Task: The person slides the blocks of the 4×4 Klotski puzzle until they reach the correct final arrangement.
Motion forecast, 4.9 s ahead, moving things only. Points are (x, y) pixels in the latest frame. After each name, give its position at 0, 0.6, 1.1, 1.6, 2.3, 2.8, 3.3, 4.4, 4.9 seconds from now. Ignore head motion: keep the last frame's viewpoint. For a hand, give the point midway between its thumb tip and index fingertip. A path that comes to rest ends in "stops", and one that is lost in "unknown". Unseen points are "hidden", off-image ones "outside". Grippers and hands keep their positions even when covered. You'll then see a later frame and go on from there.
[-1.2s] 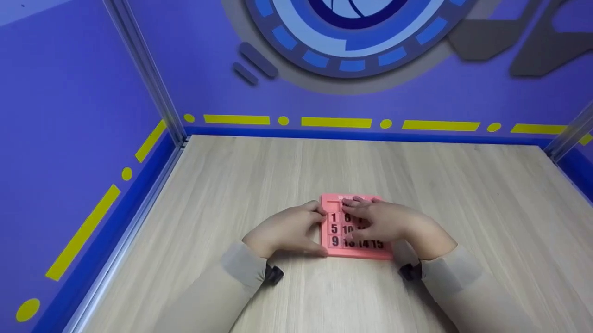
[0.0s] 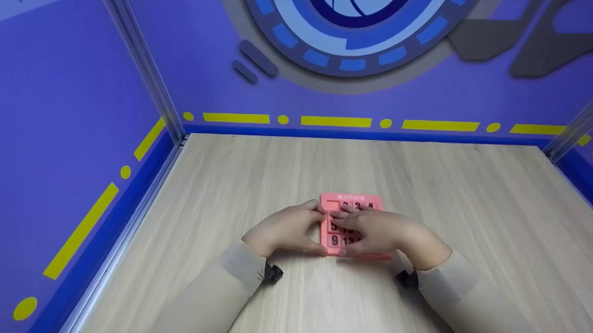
pink number 9 tile: (335, 240) (335, 240) (335, 240) (335, 240) (335, 240) (335, 240) (335, 240) (335, 236) (334, 229)
right hand: (338, 238) (339, 233) (339, 230) (339, 234) (339, 247) (341, 241) (341, 242) (343, 260) (343, 256)

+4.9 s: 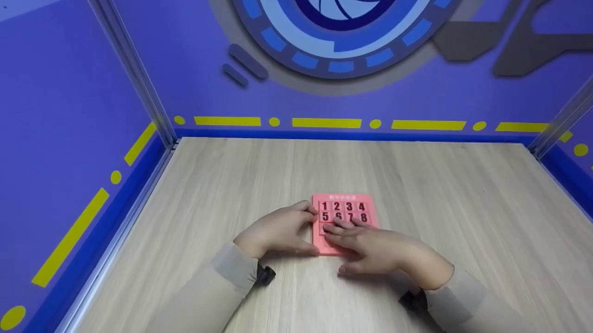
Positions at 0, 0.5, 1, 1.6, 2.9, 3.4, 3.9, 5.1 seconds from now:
right hand: (334, 256) (342, 257) (341, 264) (333, 264) (351, 267) (352, 264) (379, 266) (375, 266)

